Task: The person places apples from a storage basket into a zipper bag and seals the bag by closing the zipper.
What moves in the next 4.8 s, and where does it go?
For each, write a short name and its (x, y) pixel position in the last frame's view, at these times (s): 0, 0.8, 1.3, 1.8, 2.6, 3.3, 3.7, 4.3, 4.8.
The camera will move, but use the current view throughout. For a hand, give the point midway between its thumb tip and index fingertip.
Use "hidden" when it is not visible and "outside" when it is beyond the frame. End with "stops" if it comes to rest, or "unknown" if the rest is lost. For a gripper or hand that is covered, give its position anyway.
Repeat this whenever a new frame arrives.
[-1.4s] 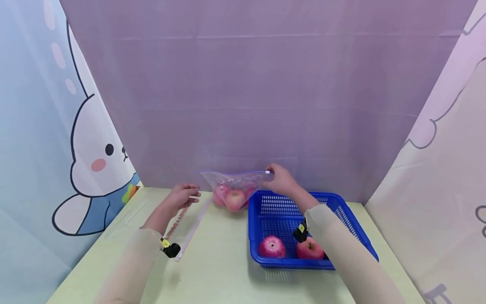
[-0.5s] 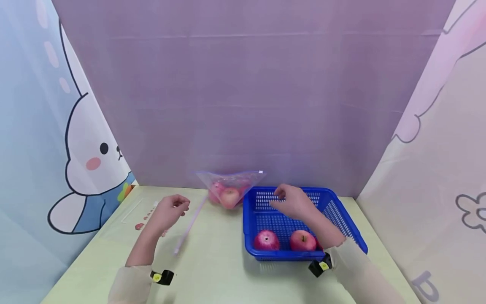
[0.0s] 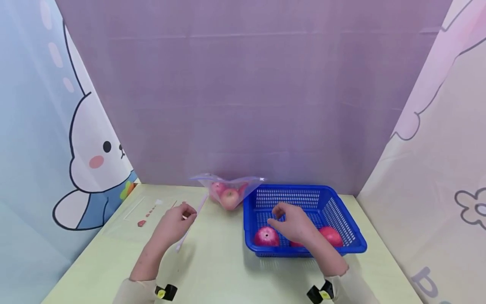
clear pink-zipper bag with red print: (150, 217) (150, 217) (150, 217) (156, 214) (156, 219) (167, 226) (171, 227) (170, 233) (181, 230)
left hand: (193, 215) (197, 231) (184, 230) (184, 234) (175, 237) (180, 247) (183, 249) (186, 255) (193, 255)
right hand: (268, 219) (263, 237) (258, 237) (258, 240) (252, 251) stops

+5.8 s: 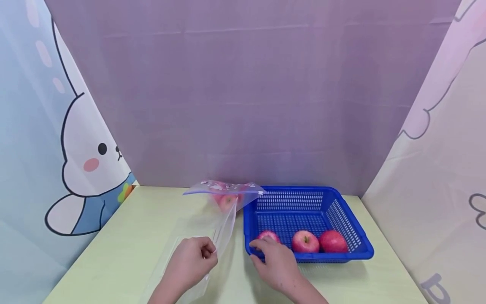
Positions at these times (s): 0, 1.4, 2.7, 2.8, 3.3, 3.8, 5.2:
clear pink-zipper bag with red print: (197, 239) (216, 252) (214, 251) (214, 251) (214, 248) (215, 241) (217, 247)
left hand: (211, 257) (209, 243) (208, 230) (208, 229) (196, 226) (197, 219) (211, 230)
right hand: (249, 251) (245, 240) (246, 246) (246, 246) (249, 245) (252, 238) (271, 217)

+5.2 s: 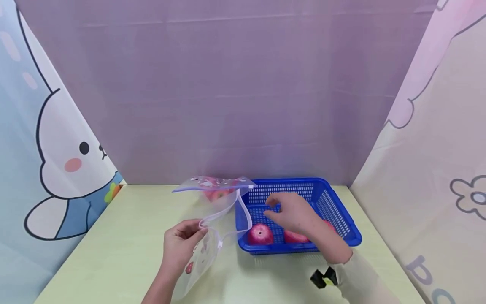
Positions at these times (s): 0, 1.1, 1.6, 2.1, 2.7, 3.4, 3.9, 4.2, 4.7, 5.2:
streaked pink-red apple: (260, 235) (260, 235) (259, 237) (262, 233) (269, 219) (257, 210) (245, 216) (244, 217) (240, 218) (237, 218)
left hand: (203, 226) (207, 231) (209, 231) stops
right hand: (263, 211) (260, 237) (261, 239) (262, 235) (266, 222) (252, 208) (241, 213) (242, 214) (239, 215) (236, 217)

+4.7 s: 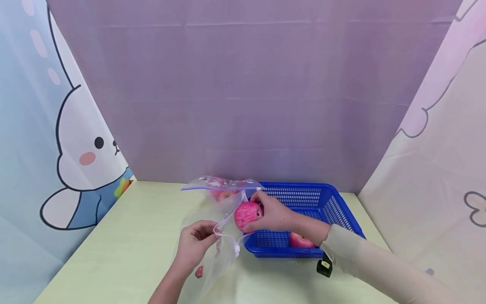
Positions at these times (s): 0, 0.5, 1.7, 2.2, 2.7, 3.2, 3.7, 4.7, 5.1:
clear pink-zipper bag with red print: (219, 248) (220, 249) (220, 249) (219, 248) (216, 245) (210, 240) (205, 218) (206, 200) (225, 205)
streaked pink-red apple: (248, 216) (245, 217) (238, 221) (235, 224) (229, 225) (219, 231) (204, 218) (199, 223) (214, 228)
left hand: (218, 230) (219, 231) (217, 229) (215, 228) (210, 227) (200, 220) (182, 198) (176, 173) (200, 185)
right hand: (246, 216) (242, 218) (243, 216) (247, 214) (248, 215) (261, 212) (266, 218) (286, 224) (287, 229)

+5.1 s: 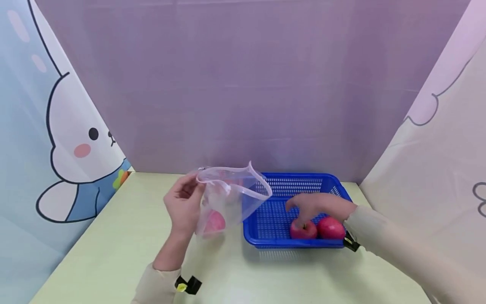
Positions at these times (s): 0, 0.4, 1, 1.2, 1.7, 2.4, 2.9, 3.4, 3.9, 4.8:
clear pink-zipper bag with red print: (224, 199) (230, 214) (230, 220) (230, 220) (229, 221) (229, 223) (229, 220) (233, 214) (231, 218) (224, 223)
pink-red apple with stem: (303, 230) (303, 230) (304, 231) (305, 231) (306, 230) (296, 222) (294, 220) (286, 216) (263, 219) (238, 215)
left hand: (198, 178) (212, 196) (213, 204) (214, 207) (216, 212) (215, 214) (215, 210) (218, 205) (218, 208) (217, 210)
right hand: (288, 222) (292, 225) (294, 230) (295, 231) (295, 233) (284, 220) (284, 210) (278, 198) (260, 200) (242, 202)

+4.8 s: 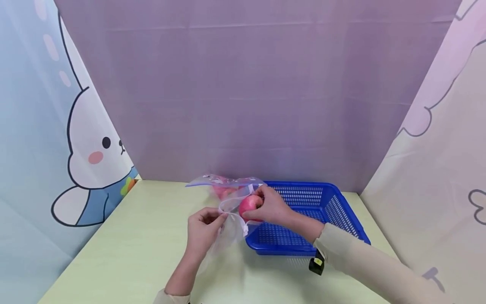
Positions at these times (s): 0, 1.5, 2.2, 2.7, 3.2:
pink-red apple with stem: (252, 209) (220, 233) stops
left hand: (223, 214) (218, 214) (208, 205) stops
right hand: (247, 206) (252, 205) (285, 212) (306, 220) (309, 226)

